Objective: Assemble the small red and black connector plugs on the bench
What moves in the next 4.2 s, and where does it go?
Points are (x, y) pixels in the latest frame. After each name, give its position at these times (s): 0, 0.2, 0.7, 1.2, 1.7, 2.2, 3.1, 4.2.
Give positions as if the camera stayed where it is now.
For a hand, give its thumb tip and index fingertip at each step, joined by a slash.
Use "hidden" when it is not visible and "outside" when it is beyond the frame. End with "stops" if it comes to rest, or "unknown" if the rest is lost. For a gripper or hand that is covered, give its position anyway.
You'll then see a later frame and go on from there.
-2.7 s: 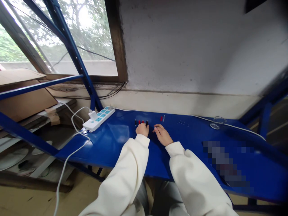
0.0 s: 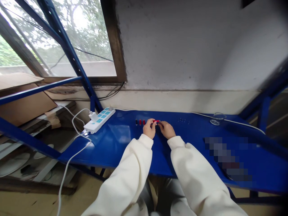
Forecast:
left hand: (155, 122)/(155, 120) (155, 122)/(154, 120) (156, 122)/(155, 121) (157, 123)/(156, 122) (142, 118)/(145, 121) (148, 119)/(149, 125) (155, 128)/(152, 131) (155, 128)/(152, 131)
right hand: (160, 124)/(158, 123) (160, 124)/(158, 123) (161, 124)/(158, 121) (159, 125)/(158, 123) (152, 125)/(153, 125) (153, 127)/(154, 125) (160, 126)/(159, 128) (160, 126)/(159, 128)

